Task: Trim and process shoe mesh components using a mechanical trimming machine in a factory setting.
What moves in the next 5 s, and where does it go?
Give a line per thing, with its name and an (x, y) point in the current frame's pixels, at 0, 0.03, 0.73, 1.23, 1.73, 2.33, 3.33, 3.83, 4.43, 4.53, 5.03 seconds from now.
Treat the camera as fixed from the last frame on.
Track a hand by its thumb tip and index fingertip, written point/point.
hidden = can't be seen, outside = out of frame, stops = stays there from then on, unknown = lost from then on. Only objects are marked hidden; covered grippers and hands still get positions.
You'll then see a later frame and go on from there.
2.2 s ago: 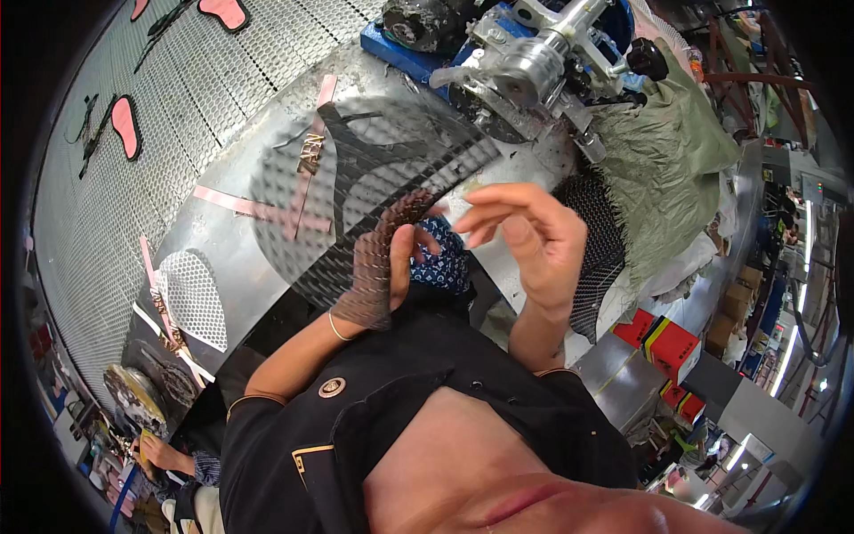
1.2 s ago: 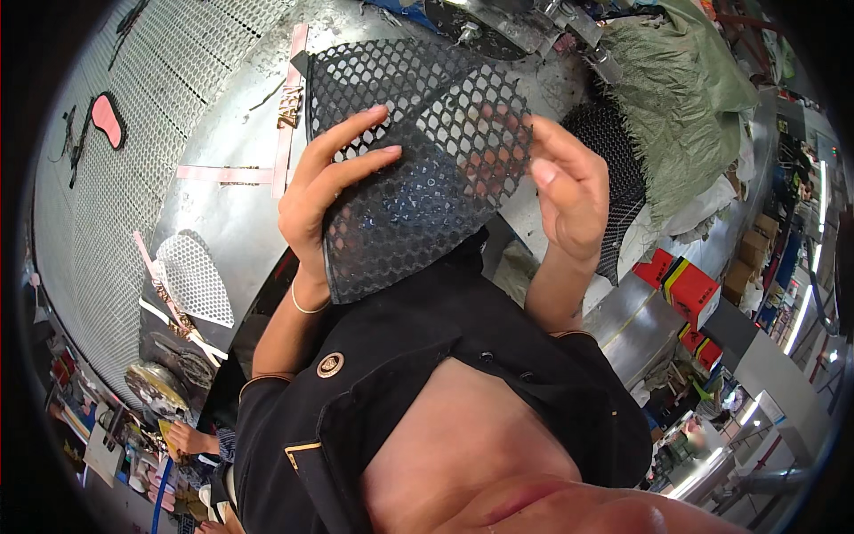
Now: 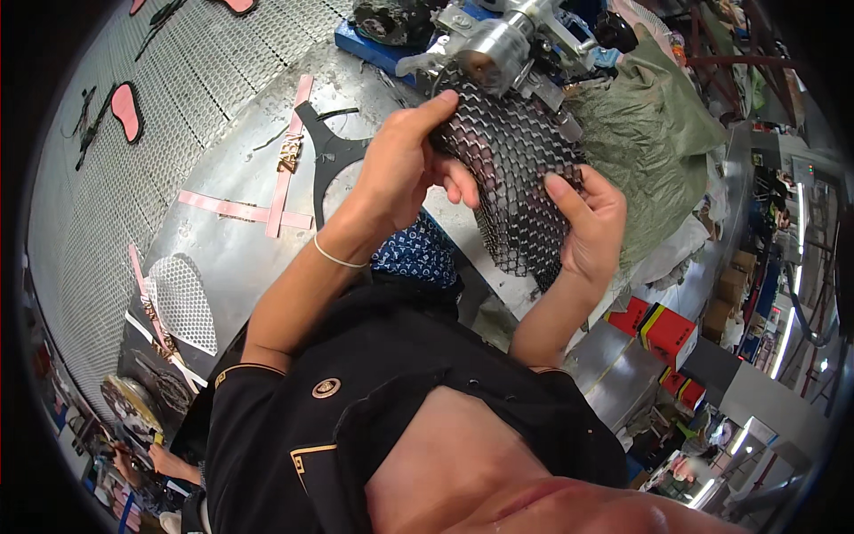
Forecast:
black mesh shoe upper: (510, 176) (506, 172) (493, 187) (425, 175) (388, 207) (372, 196) (360, 174) (355, 171) (342, 163) (345, 163) (372, 184)
left hand: (447, 100)/(479, 144) (438, 98)/(471, 137) (427, 205)/(468, 214) (362, 196)/(403, 218) (327, 200)/(371, 217) (309, 195)/(352, 213) (296, 192)/(327, 188) (287, 185)/(327, 196) (276, 182)/(312, 181) (278, 179)/(314, 178) (301, 181)/(339, 190)
right hand: (552, 181)/(549, 175) (547, 173)/(543, 168) (546, 162)/(545, 146) (515, 185)/(516, 155) (463, 118)/(471, 115) (530, 80)/(532, 74) outside (493, 106)/(503, 93) (512, 184)/(511, 147) (524, 182)/(528, 154) (526, 174)/(545, 146)

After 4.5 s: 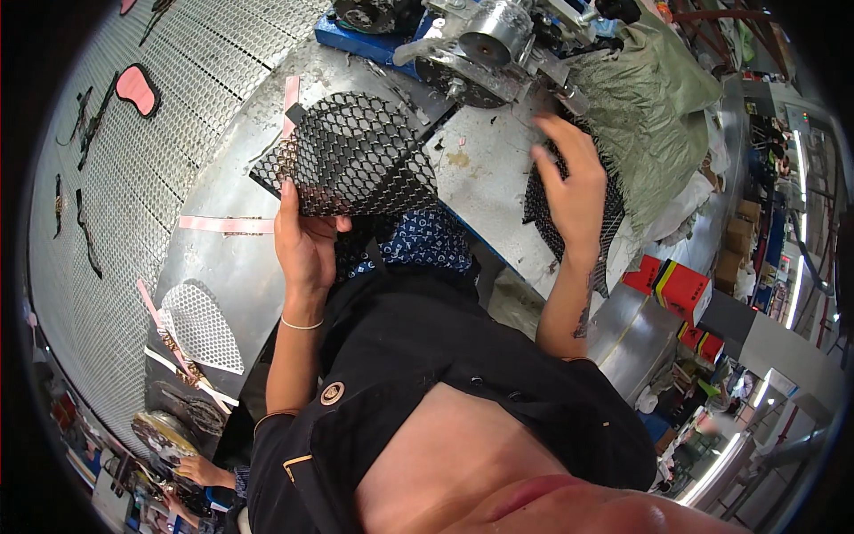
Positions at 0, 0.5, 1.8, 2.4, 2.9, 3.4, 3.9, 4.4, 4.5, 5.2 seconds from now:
black mesh shoe upper: (352, 158) (380, 176) (486, 216) (507, 201) (427, 159) (398, 171) (334, 156) (352, 215) (354, 216) (344, 219)
left hand: (283, 185)/(321, 178) (309, 182)/(350, 186) (320, 94)/(344, 93) (462, 130)/(487, 163) (360, 141)/(392, 158) (396, 241)/(427, 281) (326, 208)/(390, 213) (335, 269)/(330, 240) (336, 269)/(330, 241) (324, 264)/(314, 229)
right hand: (538, 154)/(539, 126) (540, 147)/(554, 116) (537, 242)/(534, 224) (535, 251)/(538, 225) (477, 185)/(471, 165) (494, 169)/(486, 158) (460, 199)/(440, 195) (494, 211)/(396, 196) (499, 203)/(395, 196) (500, 180)/(396, 182)

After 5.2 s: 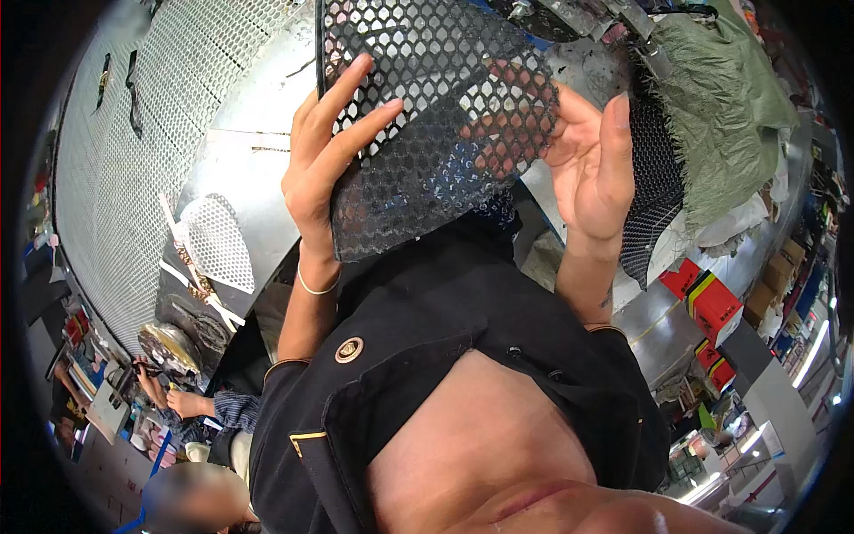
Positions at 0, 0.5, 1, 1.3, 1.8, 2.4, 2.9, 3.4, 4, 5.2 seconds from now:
right hand: (631, 97)/(501, 78) (595, 108)/(520, 95) (643, 127)/(587, 106) (620, 137)/(582, 119) (717, 122)/(669, 89) (702, 33)/(643, 20) (697, 28)/(679, 31) (674, 7)/(659, 48) (701, 10)/(692, 50) outside

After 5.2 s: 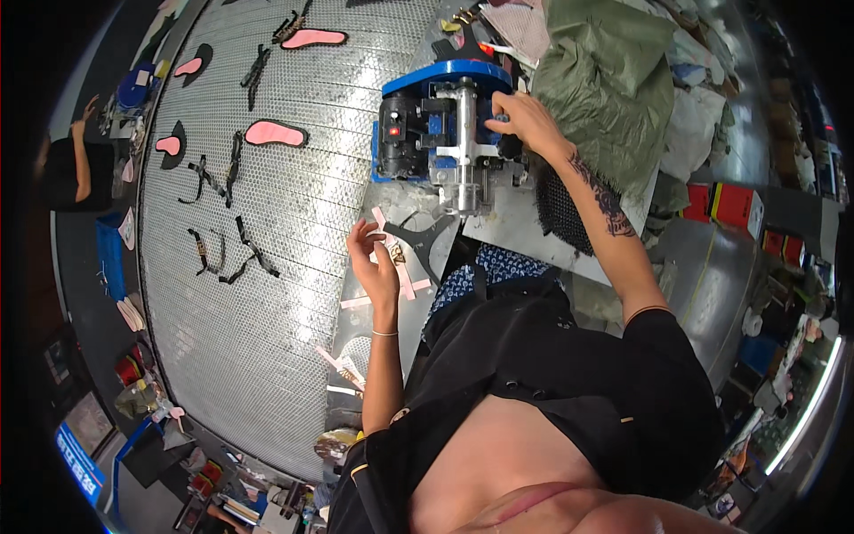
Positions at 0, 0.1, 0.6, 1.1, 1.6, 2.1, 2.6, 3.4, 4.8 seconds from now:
black mesh shoe upper: (566, 211) (566, 211) (580, 211) (578, 212) (568, 238) (618, 246) (606, 233) (578, 250) (499, 258)
left hand: (375, 244)/(359, 222) (373, 245)/(357, 224) (374, 255)/(359, 236) (463, 253)/(469, 243) (472, 272)/(478, 265) (487, 308)/(481, 303) (500, 343)/(501, 332) (482, 319)/(475, 312) (464, 230)/(477, 237)
right hand: (490, 123)/(503, 109) (498, 114)/(507, 104) (551, 201)/(560, 186) (606, 210)/(602, 196) (598, 235)/(587, 213) (644, 242)/(635, 223) (634, 222)/(623, 207) (608, 243)/(593, 228) (527, 240)/(520, 240)

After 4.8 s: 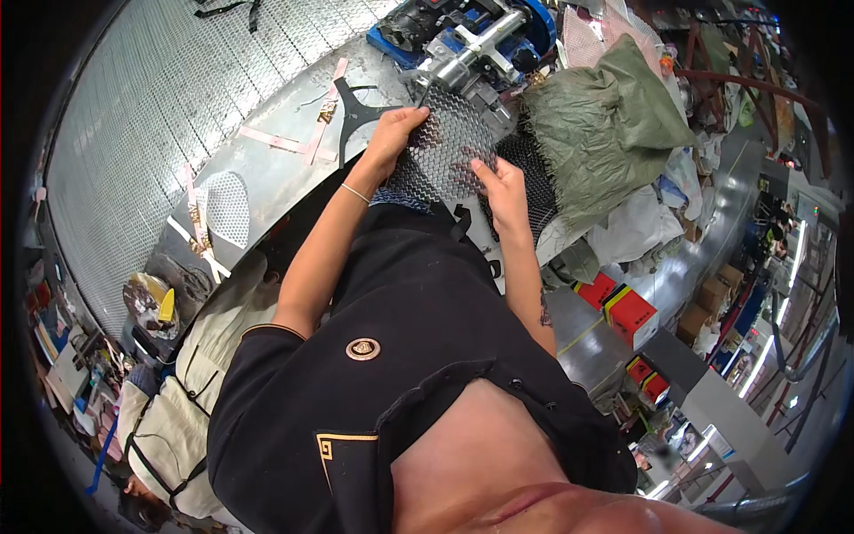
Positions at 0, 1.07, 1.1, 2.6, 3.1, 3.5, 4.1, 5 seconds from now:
black mesh shoe upper: (443, 150) (456, 169) (453, 167) (373, 91) (450, 192) (465, 204) (513, 206) outside
left hand: (425, 113)/(430, 128) (445, 128)/(447, 143) (442, 125)/(446, 140) (374, 117)/(389, 113) (417, 206)/(439, 172) (428, 212)/(456, 182) (466, 210)/(495, 182) outside
right hand: (472, 163)/(464, 161) (486, 189)/(481, 185) (485, 187)/(481, 183) (464, 105)/(440, 117) (590, 178)/(495, 159) (534, 203)/(514, 197) (611, 212)/(557, 196) (571, 187)/(564, 183)

